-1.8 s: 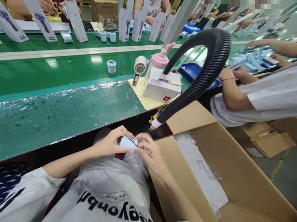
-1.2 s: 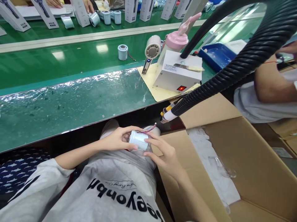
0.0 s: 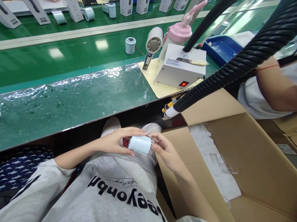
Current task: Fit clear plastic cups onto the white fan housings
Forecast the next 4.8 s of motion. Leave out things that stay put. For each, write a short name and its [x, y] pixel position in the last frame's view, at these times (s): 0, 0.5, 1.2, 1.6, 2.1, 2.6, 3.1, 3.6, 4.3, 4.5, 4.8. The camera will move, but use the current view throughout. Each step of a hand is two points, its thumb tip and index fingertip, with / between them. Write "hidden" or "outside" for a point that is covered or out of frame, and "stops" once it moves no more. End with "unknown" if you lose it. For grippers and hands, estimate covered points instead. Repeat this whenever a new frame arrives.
pale blue-white fan housing: [140, 144] [140, 146] [140, 151] [129, 132] [146, 138] [140, 132] [126, 129] [128, 137] [127, 146] [128, 149] [128, 151]
clear plastic cup: [148, 147] [148, 151] [150, 155] [189, 156] [224, 191] hidden hidden hidden hidden hidden hidden
clear plastic cup: hidden hidden hidden hidden hidden hidden hidden [239, 162] [139, 148] [137, 152] [136, 156]
left hand: [136, 159]/[150, 136] [134, 159]/[149, 136] [134, 163]/[149, 141] [129, 141]/[133, 124] [148, 147]/[145, 131] [144, 125]/[145, 125] [127, 124]/[130, 122] [130, 131]/[130, 133] [133, 151]/[133, 140] [131, 163]/[134, 141] [129, 165]/[134, 140]
right hand: [151, 143]/[147, 138] [152, 138]/[146, 143] [154, 151]/[150, 145] [212, 164]/[194, 156] [260, 215]/[233, 194] outside [226, 154]/[229, 155] [253, 155]/[237, 159] [133, 152]/[136, 152] [136, 147]/[138, 156] [136, 159]/[136, 156]

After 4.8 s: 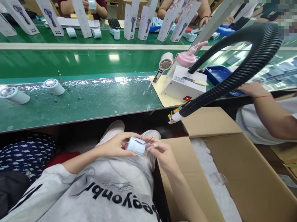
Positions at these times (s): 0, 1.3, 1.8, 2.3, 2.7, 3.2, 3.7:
pale blue-white fan housing: [136, 146] [133, 142] [130, 143] stops
clear plastic cup: [144, 150] [140, 144] [139, 145] [137, 145] [135, 146] stops
left hand: [137, 157]/[142, 138] [130, 155]/[140, 133] [127, 158]/[137, 131] [125, 158]/[134, 132] [124, 159]/[134, 134] [122, 162]/[133, 134] [126, 155]/[132, 136]
right hand: [145, 151]/[144, 151] [142, 142]/[139, 137] [137, 151]/[137, 139] [135, 150]/[135, 138] [137, 140]/[135, 140] [137, 134]/[131, 143] [143, 138]/[128, 143]

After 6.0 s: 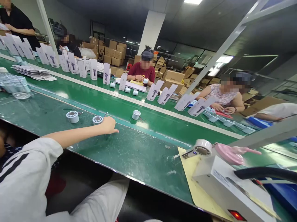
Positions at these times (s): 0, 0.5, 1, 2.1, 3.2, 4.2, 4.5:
pale blue-white fan housing: hidden [122, 158] [133, 198] outside outside outside outside
left hand: [119, 129]/[115, 123] [127, 148]/[126, 155] [139, 182]/[135, 191] outside/[148, 213] outside outside outside/[149, 217]

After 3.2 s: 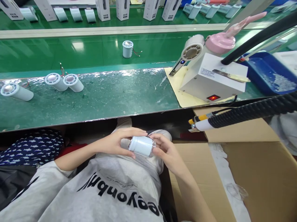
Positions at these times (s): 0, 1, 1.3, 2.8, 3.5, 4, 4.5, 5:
pale blue-white fan housing: [141, 146] [141, 149] [140, 145] [114, 54] [147, 46] stops
pale blue-white fan housing: [73, 83] [73, 83] [73, 83] [73, 83] [87, 89] [131, 137] [137, 140] [138, 138]
clear plastic cup: [149, 147] [147, 151] [146, 147] [114, 57] [147, 49] stops
left hand: [136, 160]/[149, 135] [137, 162]/[150, 141] [139, 158]/[146, 134] [112, 57]/[108, 49] [91, 84]/[87, 85] [138, 119]/[139, 135] [140, 152]/[145, 133] [140, 144]/[145, 129]
right hand: [151, 147]/[148, 139] [150, 135]/[138, 151] [145, 159]/[144, 136] unknown

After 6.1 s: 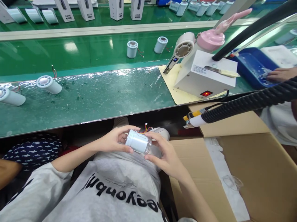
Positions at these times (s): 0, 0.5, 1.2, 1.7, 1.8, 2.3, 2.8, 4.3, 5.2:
pale blue-white fan housing: [137, 142] [133, 137] [156, 147] [138, 136] [138, 138] [143, 143] [139, 141] [140, 145] [140, 149]
clear plastic cup: [147, 146] [169, 150] hidden hidden hidden hidden hidden hidden hidden
clear plastic cup: hidden hidden hidden hidden [222, 169] [158, 138] [151, 146] [150, 147] [146, 151]
left hand: [134, 154]/[141, 131] [135, 145]/[137, 129] [165, 150]/[161, 141] [147, 132]/[141, 129] [146, 128]/[141, 131] [151, 144]/[150, 142] [142, 155]/[147, 136] [135, 160]/[148, 136] [134, 161]/[149, 139]
right hand: [143, 155]/[142, 136] [169, 158]/[172, 143] outside unknown

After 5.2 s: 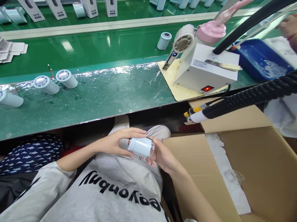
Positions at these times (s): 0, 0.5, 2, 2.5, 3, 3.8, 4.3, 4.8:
pale blue-white fan housing: [141, 147] [141, 144] [106, 50] [115, 47] stops
pale blue-white fan housing: [67, 78] [67, 78] [67, 78] hidden hidden [138, 137] [140, 138] [140, 142]
clear plastic cup: [147, 149] [147, 146] [106, 52] [115, 49] stops
left hand: [135, 159]/[149, 136] [139, 156]/[146, 134] [109, 53]/[104, 46] [79, 79]/[69, 77] unknown
right hand: [151, 134]/[142, 145] [150, 157]/[148, 133] unknown

